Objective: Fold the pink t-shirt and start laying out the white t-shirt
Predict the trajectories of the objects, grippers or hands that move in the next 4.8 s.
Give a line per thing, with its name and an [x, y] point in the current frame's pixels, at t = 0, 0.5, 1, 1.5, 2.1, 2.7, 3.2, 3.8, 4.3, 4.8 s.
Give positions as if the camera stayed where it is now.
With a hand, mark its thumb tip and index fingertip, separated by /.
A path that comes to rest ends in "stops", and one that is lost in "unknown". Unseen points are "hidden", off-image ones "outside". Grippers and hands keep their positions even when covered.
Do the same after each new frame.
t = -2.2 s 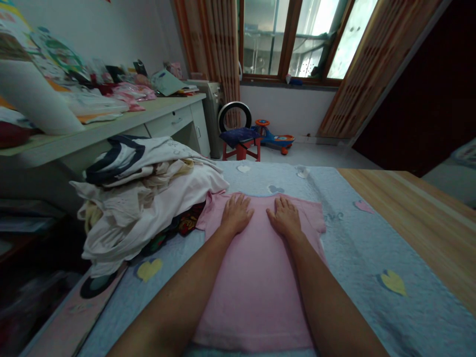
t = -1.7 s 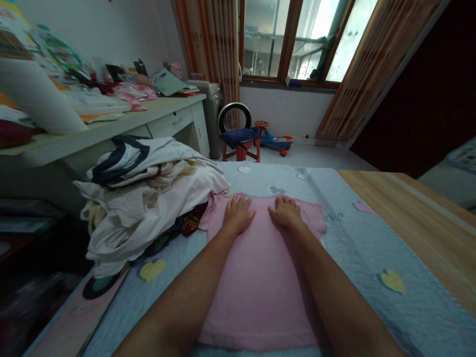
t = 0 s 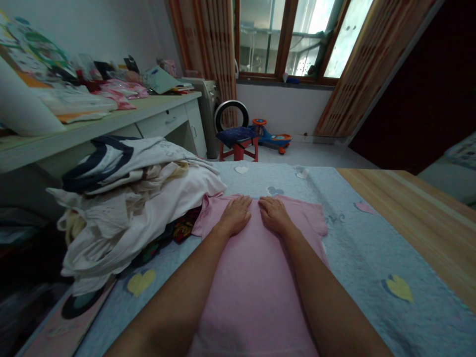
left hand: [248, 213]/[252, 200] [254, 213]/[251, 201] [252, 212]/[247, 199] [247, 209]/[246, 199] [247, 209]/[253, 202] [253, 212]/[248, 199] [251, 210]/[244, 198] [249, 208]/[242, 197] [247, 207]/[240, 196] [246, 206]/[238, 195]
right hand: [262, 209]/[258, 201] [261, 208]/[265, 197] [273, 205]/[279, 195] [260, 210]/[256, 200] [258, 209]/[262, 197] [273, 206]/[278, 196] [276, 207]/[281, 197] [287, 205]/[289, 201] [290, 206]/[294, 199] [300, 203]/[297, 202]

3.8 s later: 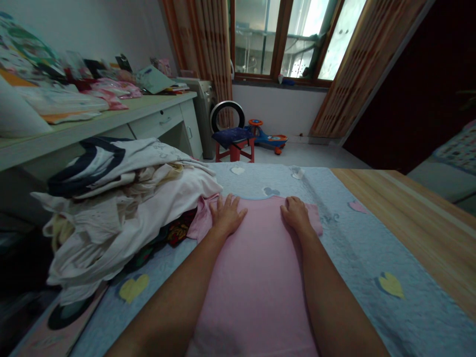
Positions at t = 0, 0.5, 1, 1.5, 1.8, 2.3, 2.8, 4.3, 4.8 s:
right hand: [283, 205]/[285, 201] [286, 207]/[290, 199] [296, 204]/[293, 203] [296, 204]/[294, 203] [294, 207]/[294, 203] [295, 208]/[297, 203] [295, 209]/[298, 204] [274, 212]/[282, 200] [272, 210]/[282, 199]

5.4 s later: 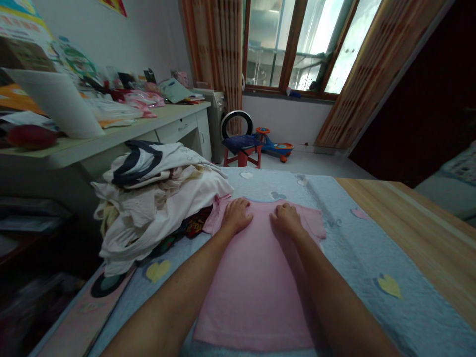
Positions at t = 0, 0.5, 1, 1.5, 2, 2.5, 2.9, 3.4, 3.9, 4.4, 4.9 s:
left hand: [251, 214]/[251, 208] [250, 213]/[250, 207] [249, 212]/[249, 204] [246, 210]/[249, 203] [242, 209]/[246, 202] [241, 208]/[244, 206] [238, 209]/[241, 205] [240, 210]/[241, 206] [242, 227]/[242, 216] stops
right hand: [272, 214]/[276, 212] [263, 222]/[268, 213] [258, 227]/[259, 214] [258, 227]/[255, 217] [255, 229]/[258, 214] unknown

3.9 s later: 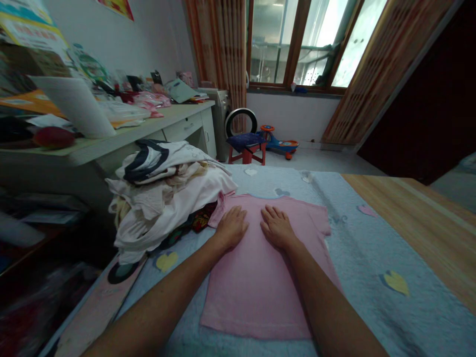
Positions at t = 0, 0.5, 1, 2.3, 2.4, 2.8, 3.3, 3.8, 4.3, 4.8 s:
left hand: [246, 223]/[246, 212] [248, 227]/[245, 213] [246, 226]/[246, 214] [253, 217]/[253, 209] [256, 213]/[255, 205] [256, 207]/[251, 197] stops

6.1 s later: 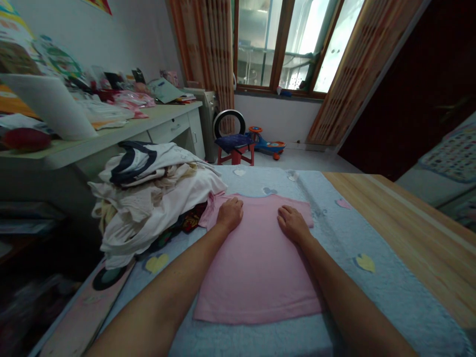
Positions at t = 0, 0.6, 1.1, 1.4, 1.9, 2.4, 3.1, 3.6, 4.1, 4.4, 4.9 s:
left hand: [241, 209]/[242, 208] [242, 245]/[243, 231] [250, 269]/[254, 250] [252, 277]/[258, 257] [249, 292]/[258, 266] [249, 291]/[256, 267] [265, 309]/[275, 279] [260, 295]/[260, 298] [262, 301]/[275, 300] [250, 298]/[266, 306] [258, 300]/[268, 290]
right hand: [279, 216]/[277, 212] [282, 238]/[279, 226] [275, 252]/[274, 236] [273, 261]/[272, 239] [285, 258]/[287, 240] [290, 249]/[289, 236] [279, 273]/[278, 251] [279, 304]/[277, 257] [280, 299]/[278, 259] [284, 286]/[281, 261] [285, 285]/[286, 257]

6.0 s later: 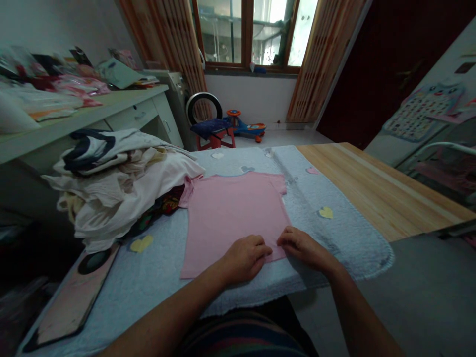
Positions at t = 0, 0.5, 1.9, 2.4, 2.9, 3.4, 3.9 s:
left hand: [265, 260]/[272, 256] [271, 259]/[276, 256] [269, 253]/[277, 253] [267, 251]/[274, 241] [270, 261]/[282, 259] [269, 261]/[283, 260] [241, 250]/[245, 232]
right hand: [285, 246]/[279, 249] [286, 247]/[277, 253] [273, 219]/[275, 206] [277, 222]/[276, 209] [279, 232]/[273, 223] [266, 216]/[269, 202] [266, 217]/[268, 205]

